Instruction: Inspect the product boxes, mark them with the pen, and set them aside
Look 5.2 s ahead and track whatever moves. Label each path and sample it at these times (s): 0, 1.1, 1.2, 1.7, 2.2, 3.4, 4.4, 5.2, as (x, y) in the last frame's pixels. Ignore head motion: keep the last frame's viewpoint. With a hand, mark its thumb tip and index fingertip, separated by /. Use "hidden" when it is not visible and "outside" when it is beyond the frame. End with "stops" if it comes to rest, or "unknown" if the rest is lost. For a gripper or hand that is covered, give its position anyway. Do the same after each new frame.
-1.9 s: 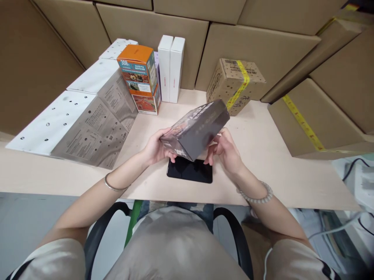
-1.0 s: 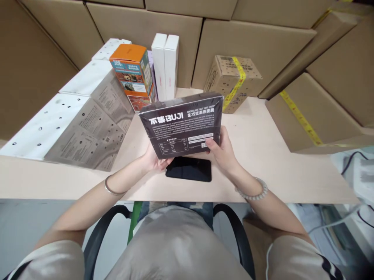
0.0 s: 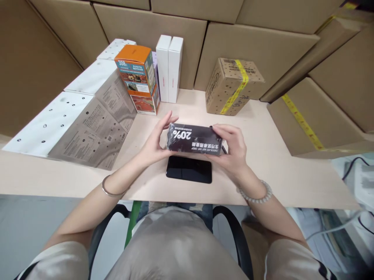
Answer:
dark brown snack box: (195, 139) (194, 141) (194, 141) (186, 125) (190, 119) (186, 124) (182, 127) (181, 134)
black pen: (224, 150) hidden hidden hidden hidden hidden (228, 126) (230, 95)
left hand: (180, 156)/(168, 112) (178, 148)/(185, 137) (180, 152)/(177, 126) (177, 135)/(172, 118) (181, 146)/(165, 105) (174, 146)/(150, 105) (172, 142)/(178, 122) (175, 150)/(181, 127)
right hand: (200, 152)/(212, 127) (200, 151)/(195, 144) (200, 151)/(199, 140) (197, 146)/(211, 114) (202, 137)/(203, 118) (194, 147)/(204, 121) (224, 134)/(228, 134) (177, 123)/(199, 124)

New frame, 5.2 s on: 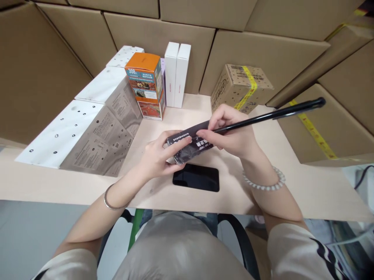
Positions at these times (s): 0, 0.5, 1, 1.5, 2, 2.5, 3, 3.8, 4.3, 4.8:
dark brown snack box: (191, 142) (192, 145) (192, 144) (191, 135) (183, 125) (187, 124) (179, 119) (188, 123) stops
black pen: (263, 118) (267, 116) (268, 118) (243, 109) (216, 144) (210, 148) stops
black smartphone: (196, 177) (196, 177) (196, 177) (196, 177) (196, 177) (194, 176) (195, 169) (236, 143) (239, 148) (231, 147)
left hand: (184, 158)/(192, 136) (189, 162)/(189, 135) (189, 163)/(189, 135) (183, 151)/(185, 132) (177, 138)/(177, 123) (184, 146)/(173, 115) (178, 138)/(160, 116) (184, 143)/(171, 119) (185, 143)/(172, 119) (182, 141)/(171, 118)
right hand: (191, 135)/(211, 134) (195, 133)/(213, 142) (191, 133)/(211, 142) (225, 118)/(238, 140) (213, 152)/(222, 160) (200, 193)/(196, 165) (206, 182)/(196, 160) (217, 173)/(244, 138) (217, 177)/(246, 140) (213, 173)/(236, 139)

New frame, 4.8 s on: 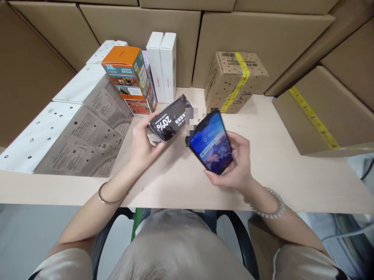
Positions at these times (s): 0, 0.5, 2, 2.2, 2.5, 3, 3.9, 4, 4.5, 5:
dark brown snack box: (171, 120) (159, 108) hidden (204, 90) (204, 87) (202, 82) (200, 73) stops
black smartphone: (212, 143) (182, 169) (181, 173) stops
left hand: (169, 139)/(155, 115) (162, 132)/(141, 111) (169, 143)/(172, 127) (170, 144)/(174, 133) (170, 144)/(175, 144) (171, 147)/(176, 148) (175, 153)/(181, 153) (176, 153)/(181, 153) (176, 155)/(182, 156) (175, 152)/(181, 151)
right hand: (202, 170)/(223, 133) (189, 182)/(181, 159) unknown

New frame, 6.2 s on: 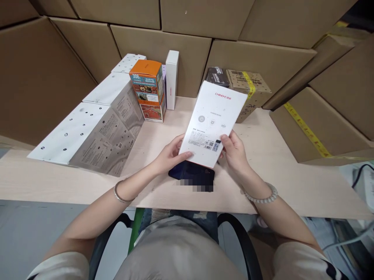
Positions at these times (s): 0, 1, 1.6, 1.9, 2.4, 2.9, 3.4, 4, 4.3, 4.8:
white power bank box: (213, 124) (210, 138) (200, 138) (205, 132) (214, 128) (214, 132) (198, 145) (206, 153) stops
left hand: (193, 156)/(194, 135) (174, 143)/(185, 137) (189, 154)/(193, 145) (191, 157)/(181, 127) (186, 158)/(183, 127) (188, 153)/(190, 134) (193, 146)/(188, 139) (197, 147)/(200, 153) (201, 163)/(190, 131) (197, 171)/(196, 134)
right hand: (218, 132)/(216, 131) (205, 151)/(207, 151) (219, 129)/(212, 141) (227, 124)/(218, 135) (214, 145)/(221, 138) (219, 146)/(220, 135) (202, 143)/(205, 138) (218, 151)/(196, 139) (212, 150)/(193, 138) (218, 142)/(203, 128)

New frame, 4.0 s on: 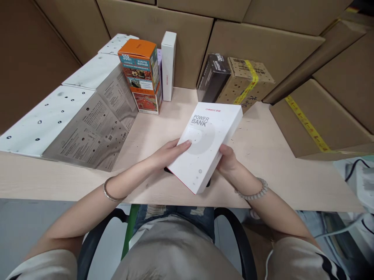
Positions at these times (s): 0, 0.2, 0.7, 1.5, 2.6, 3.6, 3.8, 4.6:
black pen: hidden hidden hidden hidden hidden (242, 141) (241, 139) (237, 123)
white power bank box: (205, 145) (205, 145) (204, 144) (211, 134) (184, 128) (191, 155) stops
left hand: (194, 140)/(198, 147) (199, 157)/(187, 123) (194, 165)/(194, 126) (195, 164)/(187, 117) (182, 131)/(173, 109) (198, 151)/(196, 142) (197, 151)/(194, 142) (196, 150)/(191, 142)
right hand: (218, 144)/(194, 131) (211, 143)/(191, 130) (218, 133)/(201, 120) (234, 122)/(246, 97) unknown

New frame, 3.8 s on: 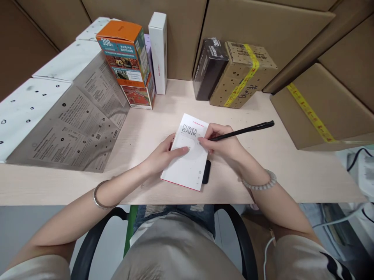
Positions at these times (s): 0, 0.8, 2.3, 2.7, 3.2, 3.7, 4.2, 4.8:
black pen: (240, 132) (236, 115) (204, 135) stops
black smartphone: (206, 172) (206, 172) (190, 170) (217, 130) (220, 139) (217, 139) (205, 149) (183, 172)
white power bank box: (186, 152) (187, 150) (165, 118) (173, 121) (175, 120) (177, 120) (169, 108) (167, 109)
left hand: (193, 148)/(190, 138) (191, 146)/(187, 137) (164, 118)/(158, 113) (173, 122)/(165, 113) (177, 125)/(168, 109) (181, 127)/(170, 108) (172, 125)/(157, 99) (167, 121)/(152, 111)
right hand: (193, 141)/(208, 142) (201, 125)/(213, 136) (202, 181)/(192, 161) (206, 152)/(226, 122) (201, 159)/(234, 130) (201, 156)/(229, 130) (198, 165)/(212, 137) (192, 182)/(182, 162)

